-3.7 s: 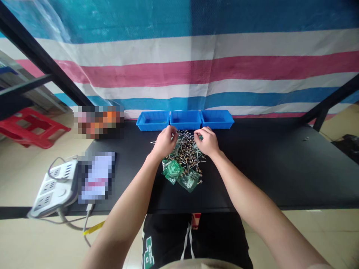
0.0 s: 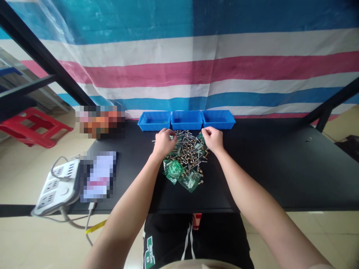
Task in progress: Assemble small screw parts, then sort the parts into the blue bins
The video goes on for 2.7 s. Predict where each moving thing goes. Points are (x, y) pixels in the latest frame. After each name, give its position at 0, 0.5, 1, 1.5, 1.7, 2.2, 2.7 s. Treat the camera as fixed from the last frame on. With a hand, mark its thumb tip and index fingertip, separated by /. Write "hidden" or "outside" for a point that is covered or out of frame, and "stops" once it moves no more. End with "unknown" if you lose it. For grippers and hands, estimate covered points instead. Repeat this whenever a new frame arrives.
thin silver screw: hidden (190, 132) (188, 135) (189, 135) (187, 135) (195, 126) (211, 120)
left hand: (175, 136)/(176, 137) (185, 137)/(185, 138) (185, 140)/(187, 135) (187, 136)/(188, 138) (185, 134)/(184, 136) (179, 128)/(177, 129) (175, 130)/(174, 132)
right hand: (203, 129)/(202, 134) (192, 134)/(189, 135) (188, 140)/(188, 139) (189, 139)/(188, 139) (189, 138)/(187, 139) (197, 130)/(198, 136) (210, 124)/(209, 130)

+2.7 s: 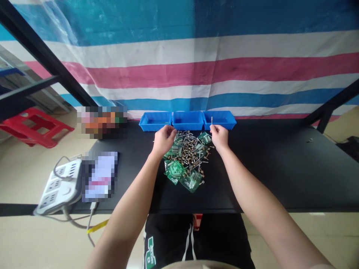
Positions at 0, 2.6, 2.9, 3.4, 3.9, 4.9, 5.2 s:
left hand: (176, 130)/(175, 132) (228, 151)/(214, 151) (181, 131)/(180, 135) (179, 137)/(177, 139) (182, 137)/(179, 140) (183, 140)/(185, 139) (182, 140)/(184, 138)
right hand: (211, 124)/(210, 130) (207, 127)/(206, 130) (197, 137)/(198, 134) (193, 141)/(193, 140) (193, 141)/(192, 144) (196, 139)/(198, 133) (194, 140)/(195, 136)

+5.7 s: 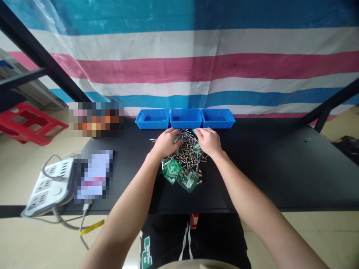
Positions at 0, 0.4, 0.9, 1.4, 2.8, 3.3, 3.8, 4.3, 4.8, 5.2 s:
small green plastic parts bag: (196, 134) (190, 136) (186, 134) (182, 131) hidden hidden hidden hidden (162, 121) (162, 121)
left hand: (180, 139)/(182, 136) (191, 141)/(189, 134) (190, 141)/(187, 137) (183, 132)/(180, 132) unknown
right hand: (195, 130)/(194, 133) (195, 131)/(190, 137) (189, 135)/(189, 138) (192, 132)/(191, 134) (199, 129)/(198, 133) (198, 130)/(198, 133) (197, 131)/(197, 133) (192, 138)/(193, 136) stops

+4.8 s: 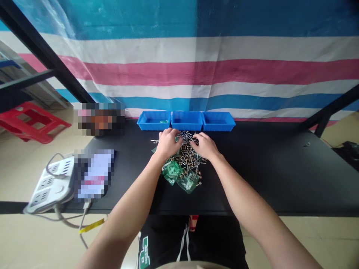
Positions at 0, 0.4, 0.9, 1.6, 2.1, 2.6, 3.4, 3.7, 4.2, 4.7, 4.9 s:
thin silver screw: hidden hidden hidden hidden hidden (191, 136) (188, 138) (189, 138) (212, 121) hidden hidden
left hand: (181, 137)/(180, 135) (188, 142)/(184, 141) (190, 141)/(187, 143) (191, 143)/(187, 144) (191, 143)/(187, 143) (192, 145)/(190, 139) (186, 138)/(185, 140) (185, 136)/(180, 144) (183, 131)/(175, 142) (182, 135)/(177, 142) (182, 138)/(178, 140)
right hand: (192, 142)/(192, 138) (194, 141)/(190, 141) (196, 140)/(191, 140) (195, 142)/(196, 142) (195, 142)/(197, 146) (192, 137)/(191, 139) (190, 139)/(191, 140) (190, 140)/(191, 144) (213, 123)/(212, 128) (211, 126)/(210, 129) (201, 136)/(203, 134)

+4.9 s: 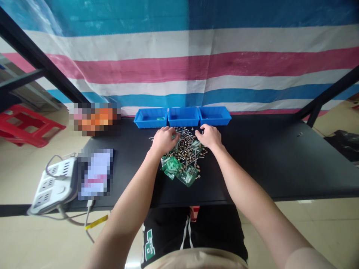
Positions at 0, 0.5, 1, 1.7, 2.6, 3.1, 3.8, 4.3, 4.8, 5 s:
left hand: (179, 134)/(175, 137) (179, 135)/(176, 136) (179, 135)/(176, 137) (179, 135)/(176, 136) (186, 136)/(185, 137) (182, 134)/(181, 131) (177, 132)/(176, 131) (176, 133)/(175, 132) (177, 134)/(176, 135) (177, 135)/(176, 135)
right hand: (197, 131)/(200, 129) (196, 134)/(196, 137) (192, 136)/(193, 139) (193, 136)/(193, 138) (187, 134)/(187, 136) (185, 137)/(182, 129) (187, 132)/(193, 117) (192, 132)/(192, 128) (192, 136)/(191, 137) (193, 136)/(192, 138)

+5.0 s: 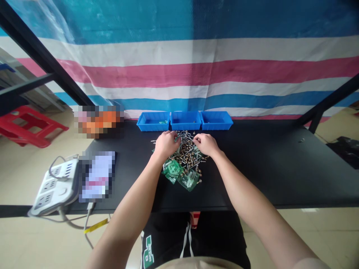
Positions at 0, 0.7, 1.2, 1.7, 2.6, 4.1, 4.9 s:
thin silver screw: hidden (199, 133) (187, 139) (189, 135) (185, 133) hidden hidden
left hand: (179, 138)/(178, 139) (179, 137)/(178, 133) (188, 140)/(191, 137) (187, 137)/(188, 137) (183, 134)/(180, 140) (183, 134)/(180, 139) (182, 143)/(180, 142)
right hand: (195, 140)/(194, 142) (199, 135)/(198, 131) (188, 138)/(192, 130) (189, 137)/(191, 138) (191, 139)/(188, 132) (201, 133)/(207, 120) (189, 144)/(188, 137)

